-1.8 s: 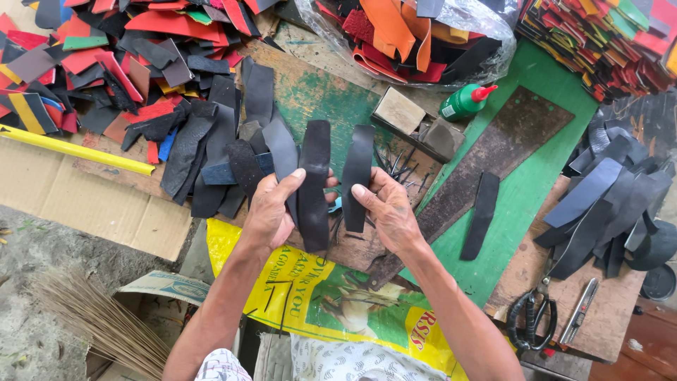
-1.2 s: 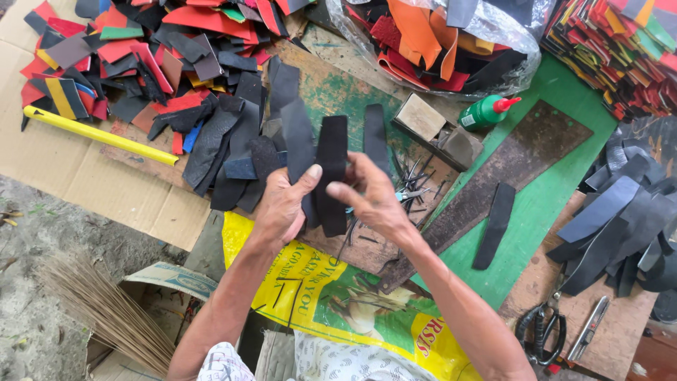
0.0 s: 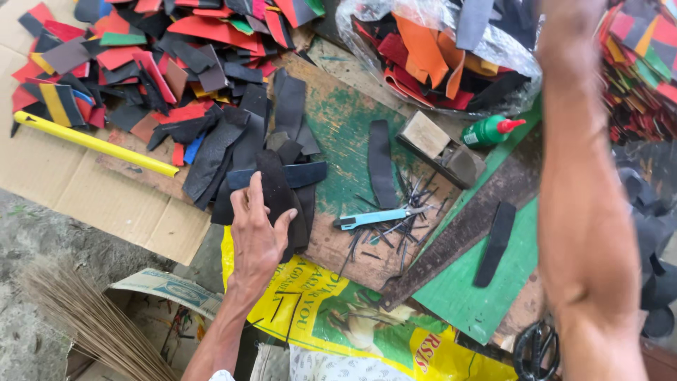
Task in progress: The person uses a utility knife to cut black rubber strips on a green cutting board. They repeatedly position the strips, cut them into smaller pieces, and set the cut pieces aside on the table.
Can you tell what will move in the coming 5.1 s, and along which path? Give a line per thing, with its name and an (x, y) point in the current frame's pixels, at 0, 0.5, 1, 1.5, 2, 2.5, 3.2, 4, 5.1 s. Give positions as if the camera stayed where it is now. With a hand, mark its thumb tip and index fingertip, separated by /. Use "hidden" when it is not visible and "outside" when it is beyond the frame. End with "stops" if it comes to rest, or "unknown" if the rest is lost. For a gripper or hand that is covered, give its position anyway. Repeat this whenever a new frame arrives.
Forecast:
dark grey rubber strip: hidden hidden (277, 171) (324, 178) (392, 189) (417, 230) stops
navy blue rubber strip: (284, 176) (276, 162) (338, 145) (355, 155) stops
long tapered black rubber strip: (290, 106) (290, 106) (290, 106) (290, 106) (293, 91) (295, 83) (298, 100) (298, 100) (362, 126)
wide black rubber strip: (278, 196) (244, 180) (226, 177) (274, 161) (297, 127) (283, 73) (321, 154) (374, 165) hidden
olive grey rubber strip: hidden (293, 190) (293, 190) (304, 177) (428, 133) (307, 168) (373, 163) (399, 186) hidden
bunch of black rubber strips: (224, 153) (224, 153) (224, 153) (224, 153) (224, 153) (224, 153) (224, 153) (224, 153) (259, 137)
left hand: (292, 210)/(258, 170) (244, 185)/(244, 177) (243, 187)/(229, 175) (284, 184)/(267, 169) (323, 154)/(308, 153) (292, 107)/(269, 86) (341, 165)/(335, 159) (325, 184)/(326, 163) (273, 169)/(242, 143)

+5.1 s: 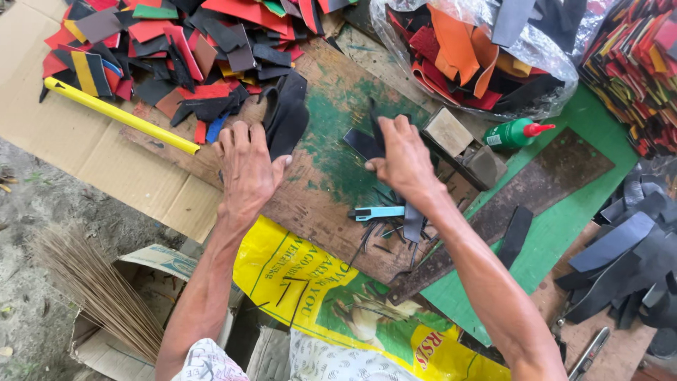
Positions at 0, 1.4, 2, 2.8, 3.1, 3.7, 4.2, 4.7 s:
long tapered black rubber strip: (378, 122) (407, 131) stops
bunch of black rubber strips: (277, 125) (350, 148) (359, 147) (372, 152) (514, 74) hidden hidden hidden
short black rubber strip: hidden hidden hidden (336, 169) (349, 176) (379, 197) (350, 187) (326, 170)
long curled black rubber strip: hidden hidden hidden (336, 127) (347, 137) (401, 160) (431, 136) (487, 106)
left hand: (286, 161)/(259, 133) (354, 185)/(348, 163) (345, 167)/(340, 143) (354, 157)/(359, 149) (334, 145)/(362, 145) (362, 175)/(379, 183) (343, 159)/(350, 161) (336, 152)/(338, 140)
right hand: (373, 163)/(384, 131) (356, 168)/(372, 148) (386, 159)/(387, 137) (380, 159)/(394, 139) (528, 61)/(506, 50) (398, 171)/(408, 180) (437, 192)/(427, 163) (490, 128)/(515, 79)

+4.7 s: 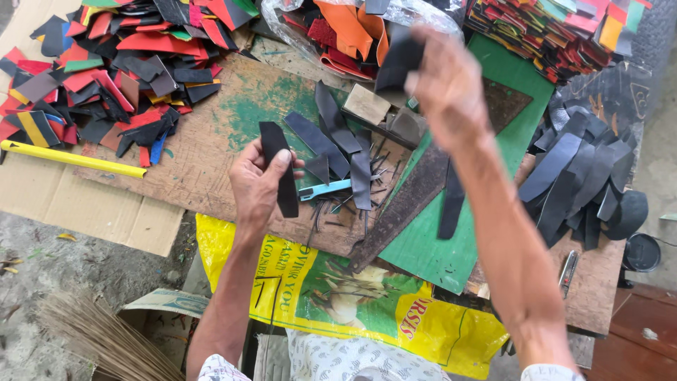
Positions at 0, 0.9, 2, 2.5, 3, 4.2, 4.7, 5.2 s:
light blue utility knife: (329, 188) (355, 174) (365, 172) (371, 163) (388, 168) (349, 219) (354, 268) (350, 264)
rusty saw blade: (435, 169) (435, 169) (435, 169) (435, 169) (435, 169) (435, 154) (438, 171) (430, 174)
black rubber strip: (452, 201) (452, 201) (458, 210) (452, 213) (447, 214) (401, 201) (398, 192) hidden
short black rubber strip: (279, 169) (334, 118) stops
left hand: (287, 151)/(286, 140) (336, 174)/(340, 150) (331, 179)/(330, 171) (335, 160)/(332, 150) (340, 159)/(342, 147) (345, 212)/(347, 212) (366, 266)/(366, 266) (366, 264)/(363, 273)
right hand: (407, 82)/(414, 31) (444, 207)/(464, 189) (431, 235)/(442, 213) (434, 242)/(441, 218) (434, 242)/(440, 217) (389, 235)/(403, 200) (411, 201)/(426, 176) (409, 196)/(420, 171)

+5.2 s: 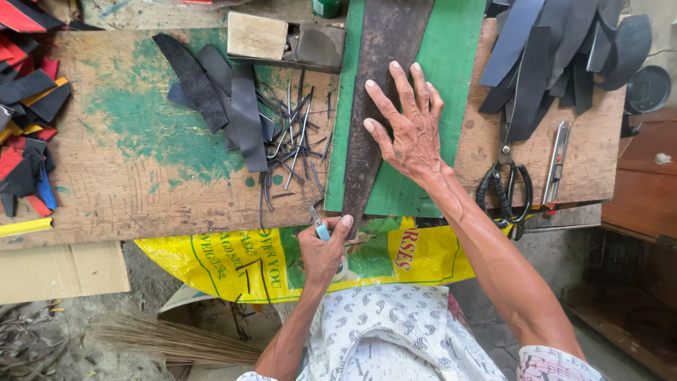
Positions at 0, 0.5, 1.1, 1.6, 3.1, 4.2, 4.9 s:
light blue utility knife: (323, 233) (320, 231) (279, 248) (304, 234) (260, 232) (325, 234) (322, 233)
rusty saw blade: (382, 87) (379, 91) (368, 91) (375, 70) (365, 77) (387, 89) (384, 89)
black rubber strip: hidden hidden (370, 141) (518, 61) stops
dark grey rubber strip: (248, 119) (248, 119) (248, 119) (248, 119) (385, 145) hidden hidden
left hand: (346, 219)/(349, 226) (344, 217)/(348, 228) (301, 226)/(308, 229) (326, 218)/(331, 229) (286, 213)/(292, 214) (347, 219)/(352, 226) (344, 218)/(351, 227)
right hand: (368, 123)/(369, 87) (368, 119)/(369, 85) (365, 151)/(386, 110) (540, 89)/(565, 66) (393, 173)/(398, 133) (370, 133)/(373, 95) (360, 156)/(372, 95)

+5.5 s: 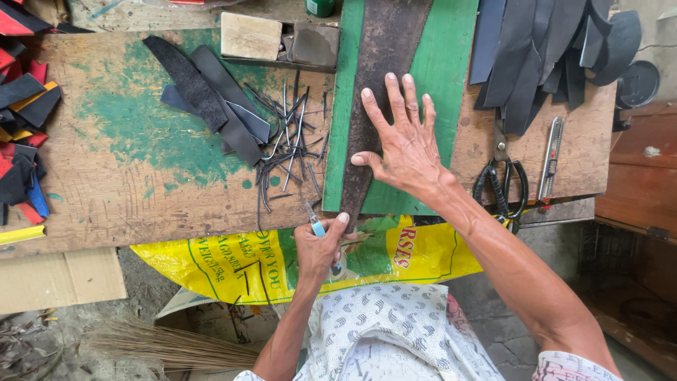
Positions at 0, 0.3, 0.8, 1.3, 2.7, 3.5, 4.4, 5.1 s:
light blue utility knife: (319, 233) (319, 232) (316, 236) (318, 238) (299, 106) (313, 77) (309, 76) (295, 73)
rusty saw blade: (380, 87) (377, 84) (375, 88) (376, 95) (393, 67) stops
left hand: (343, 217)/(348, 227) (342, 217)/(346, 230) (339, 221)/(344, 227) (341, 222)/(345, 229) (300, 80)/(310, 91) (310, 86)/(307, 80) (307, 89)/(304, 86) (305, 94)/(301, 90)

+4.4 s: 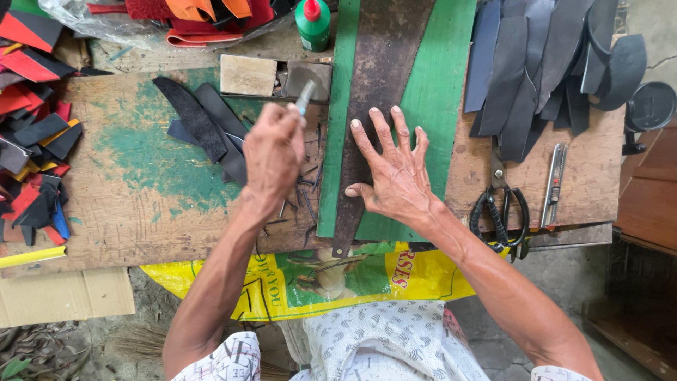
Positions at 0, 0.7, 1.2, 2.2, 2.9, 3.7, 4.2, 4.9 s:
light blue utility knife: (301, 106) (288, 103) (290, 133) (343, 139) (345, 140) (342, 170) (343, 180) (336, 153)
left hand: (300, 119)/(297, 115) (298, 123)/(295, 119) (290, 115)/(303, 131) (344, 142)/(346, 133) (345, 147)/(348, 143) (341, 177)/(343, 168) (341, 185)/(344, 175) (334, 163)/(335, 153)
right hand: (350, 195)/(356, 122) (350, 196)/(355, 124) (349, 195)/(354, 124) (363, 184)/(355, 124) (361, 183)/(355, 123) (359, 182)/(355, 121) stops

